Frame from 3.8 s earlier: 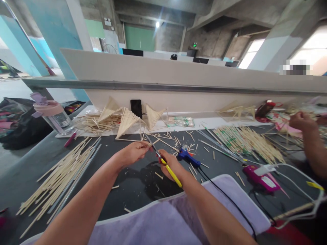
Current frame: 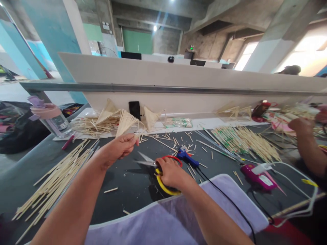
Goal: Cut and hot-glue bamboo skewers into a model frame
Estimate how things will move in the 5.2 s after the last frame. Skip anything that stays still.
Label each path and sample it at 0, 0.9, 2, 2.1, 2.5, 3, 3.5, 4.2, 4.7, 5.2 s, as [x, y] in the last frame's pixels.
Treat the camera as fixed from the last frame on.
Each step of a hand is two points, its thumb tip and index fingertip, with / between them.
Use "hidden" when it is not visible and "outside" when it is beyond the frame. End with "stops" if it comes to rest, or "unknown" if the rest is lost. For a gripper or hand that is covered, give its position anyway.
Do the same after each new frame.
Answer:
red and yellow handled scissors: [159, 167] [159, 175] stops
small bunch of bamboo skewers: [136, 139] [150, 166] [140, 156] [137, 157] [147, 156] [146, 156] [151, 152] [140, 146] [138, 151] [137, 151]
left hand: [137, 138]/[137, 145] [162, 159]/[161, 168] [146, 141]/[147, 144] [142, 139]/[143, 141] [150, 142]/[152, 143] [148, 142]/[150, 133] [155, 147]/[156, 147] [142, 140]/[143, 141] [141, 142]/[143, 143] [142, 145]/[143, 145]
right hand: [161, 176]/[157, 162] [164, 156]/[167, 164] [156, 189]/[154, 191] [152, 195]/[146, 195] [144, 172]/[143, 177] [145, 175]/[144, 180] [148, 167]/[148, 171] [153, 206]/[152, 203] outside [197, 237]/[187, 230]

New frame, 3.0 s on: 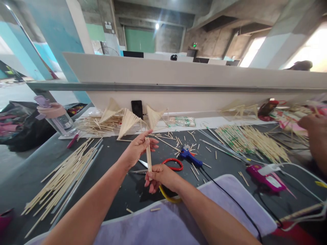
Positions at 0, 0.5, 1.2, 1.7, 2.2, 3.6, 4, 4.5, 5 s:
small bunch of bamboo skewers: [149, 155] [154, 152] [143, 146] [141, 150] [140, 151] [164, 154] [167, 154] stops
left hand: [151, 141]/[153, 132] [158, 146]/[159, 147] [145, 139]/[146, 140] [144, 141]/[145, 142] [145, 144]/[146, 145] [152, 161]/[153, 164] [159, 159]/[157, 166] [158, 155]/[156, 160] [169, 142]/[169, 143]
right hand: [147, 174]/[147, 180] [151, 166]/[151, 171] [156, 205]/[155, 202] outside [201, 238]/[191, 230] [179, 145]/[176, 144] [180, 145]/[175, 145] [165, 156]/[159, 156] [165, 154]/[161, 156]

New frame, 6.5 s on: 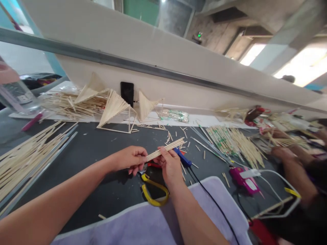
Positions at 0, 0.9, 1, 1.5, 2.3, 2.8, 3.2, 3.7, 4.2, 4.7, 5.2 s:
left hand: [150, 159]/[147, 162] [149, 166]/[149, 164] [148, 166]/[149, 163] [147, 170]/[146, 169] [144, 169]/[144, 169] [145, 170]/[148, 165] [146, 165]/[145, 164] [149, 167]/[145, 169] [146, 170]/[144, 171] stops
right hand: [162, 148]/[160, 149] [158, 151]/[155, 151] [159, 151]/[156, 151] [154, 154]/[151, 156] [153, 157]/[149, 157] [154, 155]/[151, 156] [154, 154]/[151, 155] [152, 155]/[150, 157] [151, 157]/[148, 159] [153, 156]/[150, 157] [153, 156]/[150, 157]

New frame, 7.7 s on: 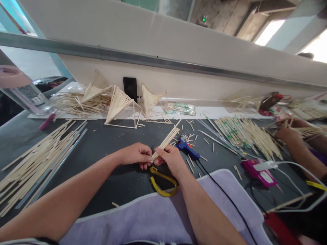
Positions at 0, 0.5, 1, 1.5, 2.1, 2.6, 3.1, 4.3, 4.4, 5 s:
small bunch of bamboo skewers: [166, 142] [166, 143] [165, 144] [165, 143] [167, 142] [167, 143] [168, 142] [148, 160] [147, 160] [133, 148]
left hand: [155, 160]/[152, 162] [151, 164]/[150, 164] [151, 164]/[152, 164] [151, 162]/[152, 164] [153, 160]/[153, 162] [153, 160]/[154, 163] [155, 158]/[153, 165] [158, 143]/[163, 150] [157, 144]/[162, 150] [144, 129]/[145, 135]
right hand: [156, 149]/[156, 152] [157, 148]/[156, 151] [157, 148]/[156, 151] [158, 149]/[156, 151] [159, 147]/[157, 149] [159, 147]/[158, 149] [159, 147]/[158, 149] [139, 172]/[141, 175] [139, 172]/[141, 177] [160, 161]/[157, 156]

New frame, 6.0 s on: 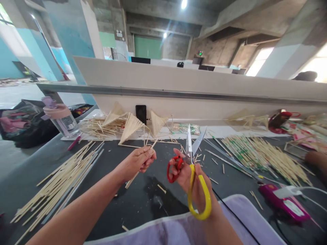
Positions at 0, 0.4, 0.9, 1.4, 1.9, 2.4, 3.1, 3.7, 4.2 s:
red and yellow handled scissors: [191, 167] [184, 161] [172, 174] [170, 178] [170, 180] [169, 182] [168, 184] [168, 184] [171, 182]
small bunch of bamboo skewers: [141, 165] [140, 164] [139, 164] [147, 162] [149, 165] stops
left hand: [154, 150]/[154, 160] [153, 149]/[153, 158] [152, 150]/[153, 159] [157, 159]/[156, 168] [159, 163]/[157, 172] [159, 165]/[158, 173] [158, 166]/[157, 176] [156, 167]/[155, 177] [157, 168]/[154, 175]
right hand: [197, 162]/[178, 151] [190, 161]/[175, 152] [167, 176]/[163, 163] [168, 182]/[160, 168] [168, 183]/[159, 171] [171, 186]/[160, 176] [171, 189]/[161, 177] [167, 189]/[160, 177] [166, 190]/[161, 178]

